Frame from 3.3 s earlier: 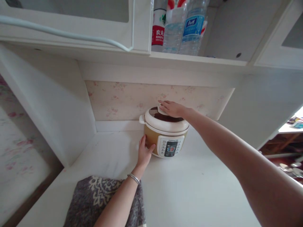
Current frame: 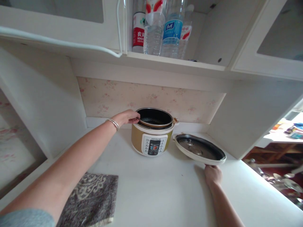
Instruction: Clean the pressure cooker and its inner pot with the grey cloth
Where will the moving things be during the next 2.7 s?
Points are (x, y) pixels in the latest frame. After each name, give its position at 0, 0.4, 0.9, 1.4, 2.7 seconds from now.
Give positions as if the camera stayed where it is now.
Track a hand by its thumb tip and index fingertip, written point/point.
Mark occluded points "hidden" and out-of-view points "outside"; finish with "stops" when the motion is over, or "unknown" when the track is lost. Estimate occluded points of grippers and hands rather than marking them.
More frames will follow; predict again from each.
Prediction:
gold inner pot with black lining: (154, 119) (155, 117) (146, 101) (90, 106) (90, 139)
grey patterned cloth: (90, 200) (90, 200) (90, 200) (90, 200) (125, 211)
left hand: (141, 116)/(139, 113) (141, 111)/(137, 110) (125, 93)/(120, 94) (61, 101)/(48, 104) (73, 140)/(69, 141)
right hand: (206, 163)/(204, 164) (205, 164)/(203, 163) (206, 165)/(203, 165) (194, 176)/(190, 173) outside/(100, 215)

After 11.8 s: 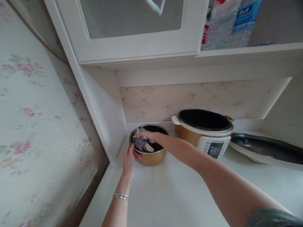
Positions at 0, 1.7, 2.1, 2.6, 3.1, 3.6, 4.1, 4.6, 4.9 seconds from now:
grey patterned cloth: (143, 141) (192, 183) (191, 183) (200, 205) (205, 209) (211, 208) (182, 163) (169, 158) (173, 158)
left hand: (135, 144)/(136, 143) (136, 146)/(137, 147) (136, 146)/(136, 149) (174, 173)/(175, 165) (187, 164)/(184, 165) (189, 161)/(189, 158) (138, 146)/(138, 140) (143, 150)/(143, 149) (145, 149)/(145, 143)
right hand: (139, 138)/(138, 138) (195, 169)/(200, 161) (194, 173)/(197, 169) (202, 189)/(204, 189) (206, 182)/(209, 186) (205, 190)/(201, 181) (184, 146)/(181, 139) (171, 139)/(170, 134) (174, 137)/(172, 132)

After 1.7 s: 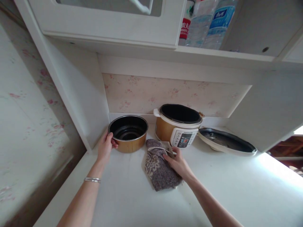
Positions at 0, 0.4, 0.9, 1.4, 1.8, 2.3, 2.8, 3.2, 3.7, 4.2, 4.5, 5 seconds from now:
gold inner pot with black lining: (128, 133) (128, 133) (130, 133) (130, 133) (130, 133) (130, 133) (130, 131) (133, 131) (134, 131) (136, 129) stops
grey patterned cloth: (161, 166) (160, 166) (162, 180) (165, 184) (171, 183) (155, 149) (145, 146) (149, 146) stops
left hand: (114, 134)/(114, 134) (113, 133)/(114, 136) (144, 156)/(147, 150) (158, 149)/(156, 151) (161, 147)/(162, 145) (114, 133)/(116, 128) (119, 137)/(120, 137) (121, 136)/(123, 131) (129, 136)/(131, 132) (132, 136)/(132, 135) (122, 131)/(123, 130) (121, 131)/(123, 128)
right hand: (165, 154)/(171, 148) (164, 157)/(168, 155) (166, 169)/(168, 170) (171, 164)/(173, 168) (169, 170)/(169, 164) (159, 135)/(158, 129) (149, 129)/(150, 124) (152, 127)/(152, 123) stops

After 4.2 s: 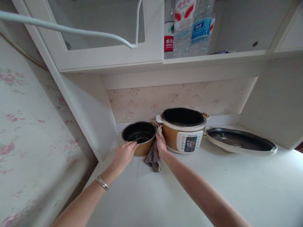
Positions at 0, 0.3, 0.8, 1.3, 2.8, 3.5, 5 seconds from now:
gold inner pot with black lining: (140, 138) (139, 138) (140, 138) (140, 139) (139, 139) (138, 138) (147, 138)
grey patterned cloth: (154, 152) (155, 153) (155, 152) (156, 153) hidden (141, 163) (169, 162)
left hand: (137, 145)/(137, 144) (128, 141)/(129, 140) (127, 141)/(128, 138) (128, 142)/(129, 138) (134, 146)/(134, 145) (131, 144)/(131, 143) (165, 147)/(167, 149)

